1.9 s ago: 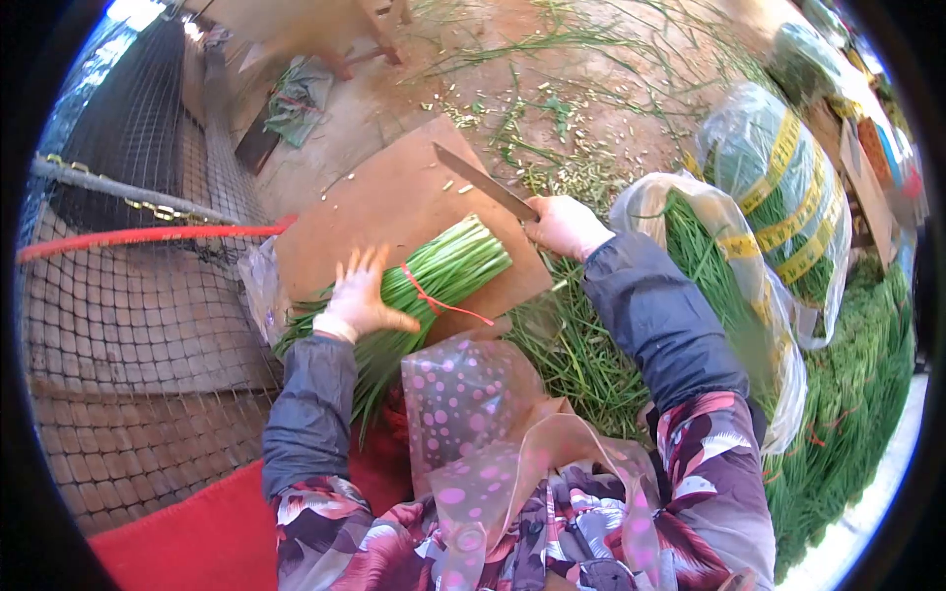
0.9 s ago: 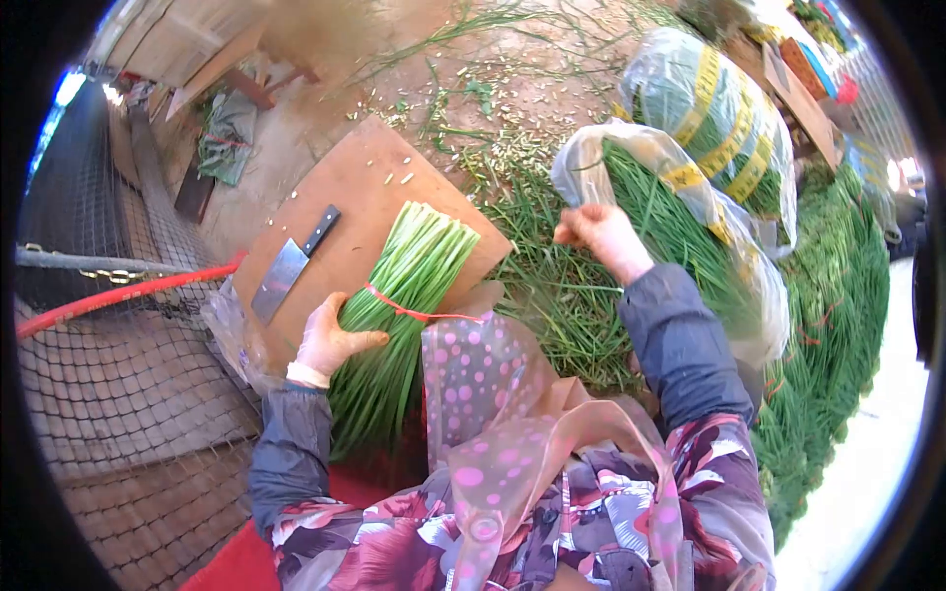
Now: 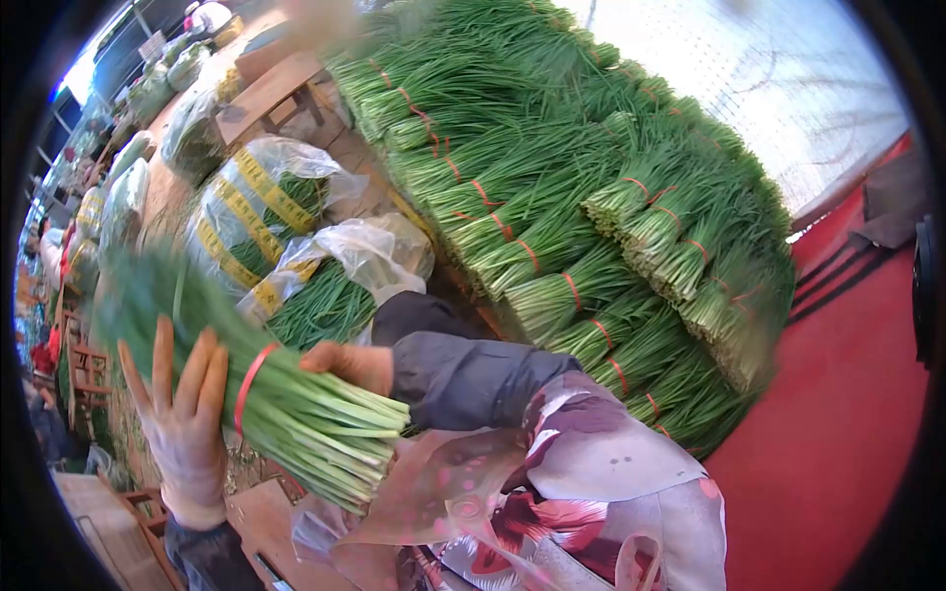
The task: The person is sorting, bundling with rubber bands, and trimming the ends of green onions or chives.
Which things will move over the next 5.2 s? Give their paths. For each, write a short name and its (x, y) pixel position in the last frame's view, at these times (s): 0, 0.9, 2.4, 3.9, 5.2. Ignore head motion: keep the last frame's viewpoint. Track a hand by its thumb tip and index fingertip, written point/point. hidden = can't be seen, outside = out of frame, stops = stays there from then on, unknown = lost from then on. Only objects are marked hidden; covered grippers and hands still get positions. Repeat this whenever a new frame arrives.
chive bundle tied with red string: (263, 392) (601, 148) (596, 150) hidden hidden
left hand: (215, 372)/(214, 336) (285, 453)/(277, 444) (283, 528)/(268, 522) (417, 576)/(419, 577) (232, 465)/(221, 458)
right hand: (310, 359)/(264, 365) (595, 186)/(602, 185) (528, 183)/(522, 175) (323, 421)/(322, 417) (356, 290)/(328, 255)

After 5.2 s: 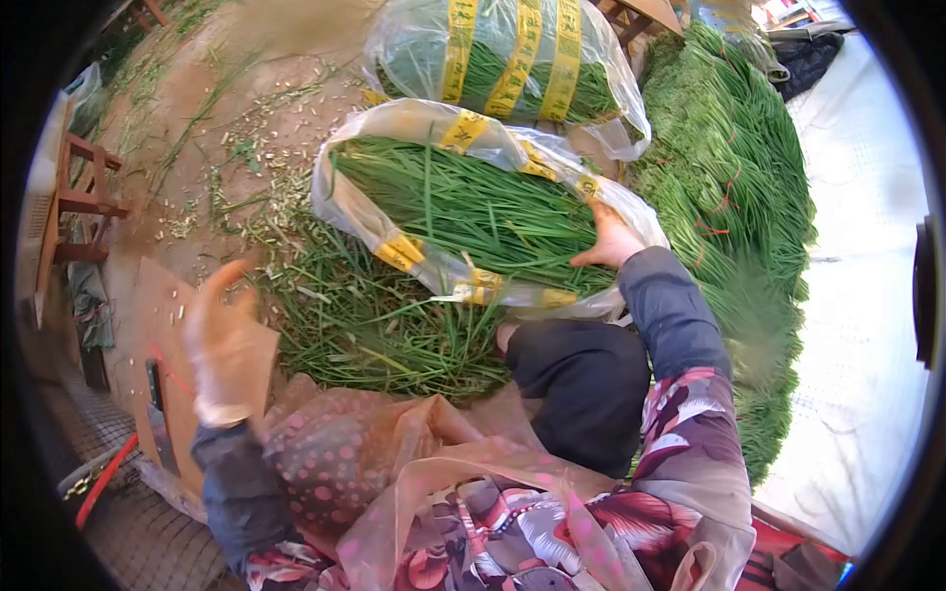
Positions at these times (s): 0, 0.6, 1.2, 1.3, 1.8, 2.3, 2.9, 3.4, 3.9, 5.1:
loose bunch of chives: (480, 207) (491, 223) (503, 189) (501, 179) (510, 201) (530, 180) (535, 194) (429, 290) (260, 305) (332, 355)
left hand: (250, 311)/(239, 285) (535, 331)/(539, 325) (541, 328)/(546, 324) (548, 312)/(557, 304) (552, 269)/(546, 252) (553, 268)/(553, 254) (532, 234)/(565, 232) (422, 354)/(456, 320) (326, 418)/(322, 364) (406, 409)/(386, 381)
right hand: (577, 258)/(589, 197) (584, 298)/(595, 225) (597, 234)/(590, 185) (591, 235)/(586, 184) (588, 283)/(601, 214) (616, 232)/(609, 183) (583, 254)/(579, 214) (532, 315)/(540, 259) (550, 245)/(511, 230) (364, 418)/(338, 382)

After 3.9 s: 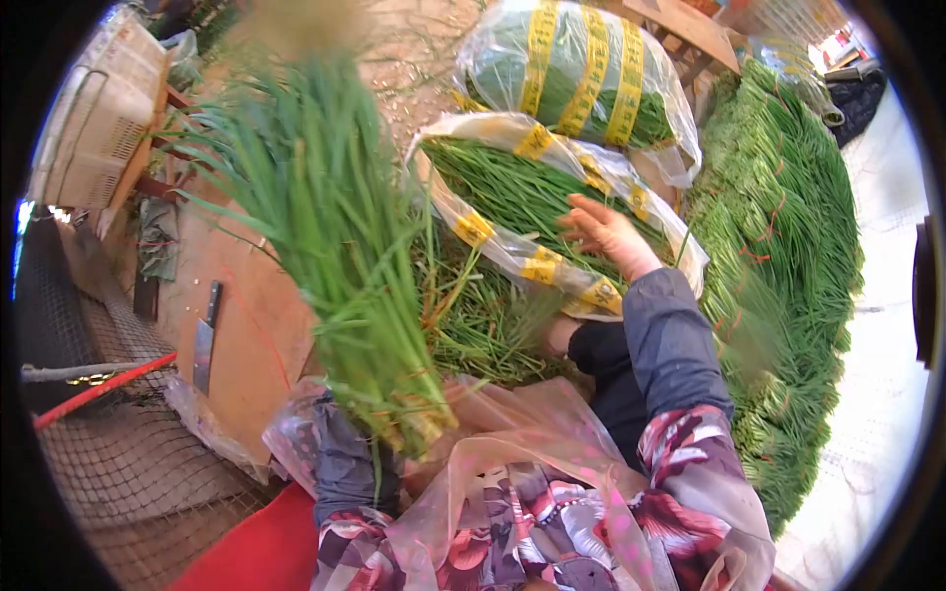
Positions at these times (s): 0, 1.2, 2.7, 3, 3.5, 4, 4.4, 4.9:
loose bunch of chives: (340, 244) (394, 293) (408, 306) (388, 294) (334, 362) (339, 410) (352, 418) (361, 419)
left hand: (378, 328)/(385, 292) (449, 339)/(438, 308) (435, 459)/(350, 396) (453, 474)/(420, 413) (367, 523)/(351, 477) (335, 509)/(322, 479) (335, 515)/(324, 486) (331, 510)/(309, 487)
right hand: (592, 220)/(564, 213) (413, 321)/(400, 288) (422, 372)/(378, 362) (453, 381)/(398, 371) (513, 213)/(503, 210) (399, 352)/(410, 315) (413, 326)/(414, 307) (429, 318)/(431, 309)

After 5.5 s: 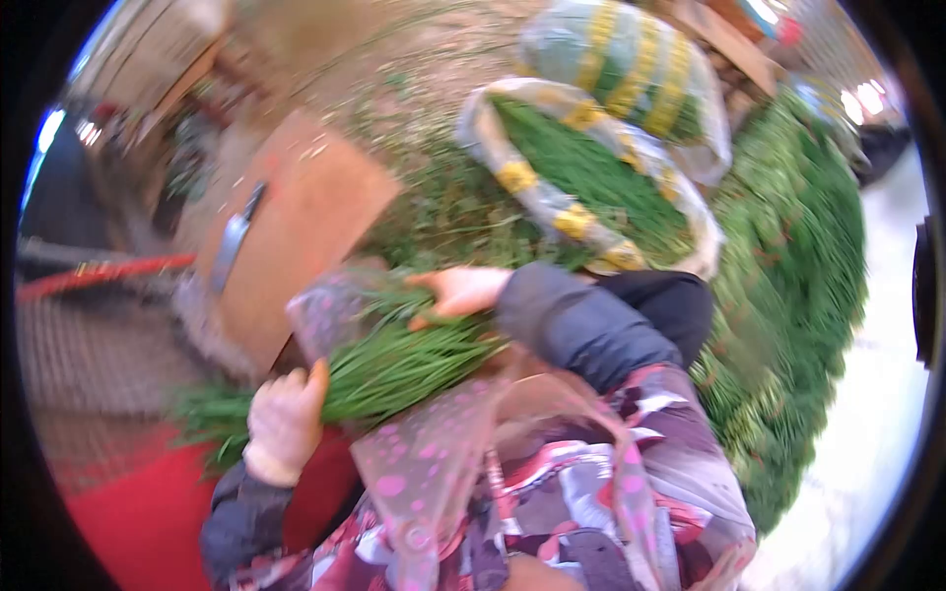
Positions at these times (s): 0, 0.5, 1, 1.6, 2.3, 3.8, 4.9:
loose bunch of chives: (377, 372) (354, 379) (330, 382) (324, 348) (321, 349) (357, 349) (356, 349)
left hand: (294, 426)/(301, 385) (247, 441)/(252, 400) (258, 418)/(247, 380) (301, 440)/(296, 407) (324, 448)/(321, 418) (335, 437)/(317, 410) (332, 441)/(314, 409)
right hand: (394, 352)/(387, 307) (491, 288)/(488, 271) (434, 315)/(421, 332) (384, 306)/(384, 277) (352, 316)/(339, 295) (418, 253)/(396, 207) (471, 232)/(464, 212)

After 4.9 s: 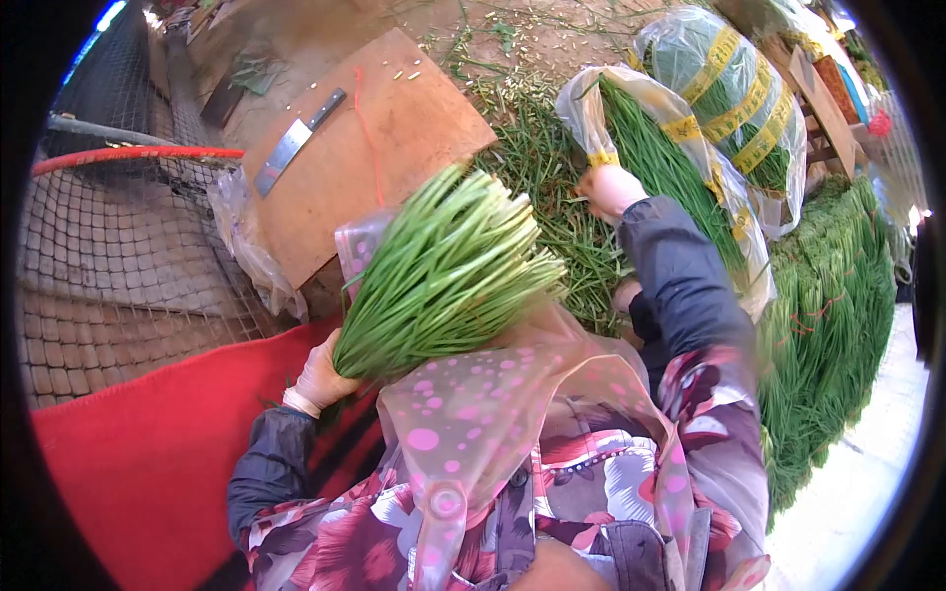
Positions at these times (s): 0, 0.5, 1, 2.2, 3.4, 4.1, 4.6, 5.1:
loose bunch of chives: (433, 284) (437, 283) (433, 278) (396, 257) (390, 263) (392, 259) (408, 258) (429, 229)
left hand: (372, 371)/(364, 332) (375, 370)/(372, 331) (382, 374)/(380, 336) (370, 376)/(373, 349) (389, 370)/(388, 339) stops
right hand: (587, 210)/(584, 188) (510, 190)/(509, 189) (483, 204)/(484, 201) (622, 142)/(611, 148) (473, 244)/(479, 239) (432, 229)/(442, 212) (568, 232)/(567, 225) (426, 255)/(437, 252)

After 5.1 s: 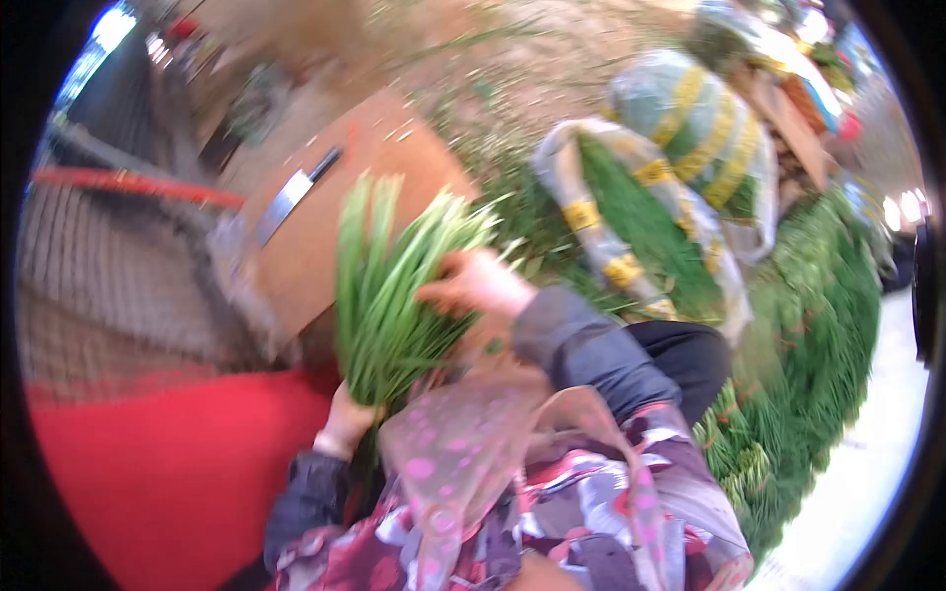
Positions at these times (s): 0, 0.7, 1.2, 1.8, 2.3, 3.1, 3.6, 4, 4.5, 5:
loose bunch of chives: (399, 295) (393, 334) (388, 335) (404, 329) (396, 329) (385, 329) (390, 324) (393, 319) (395, 313) (392, 323)
left hand: (376, 425)/(370, 390) (343, 418)/(330, 389) (360, 424)/(351, 394) (342, 414)/(325, 391) unknown
right hand: (398, 316)/(406, 314) (443, 280)/(445, 261) (497, 236)/(492, 232) (475, 283)/(464, 271) unknown

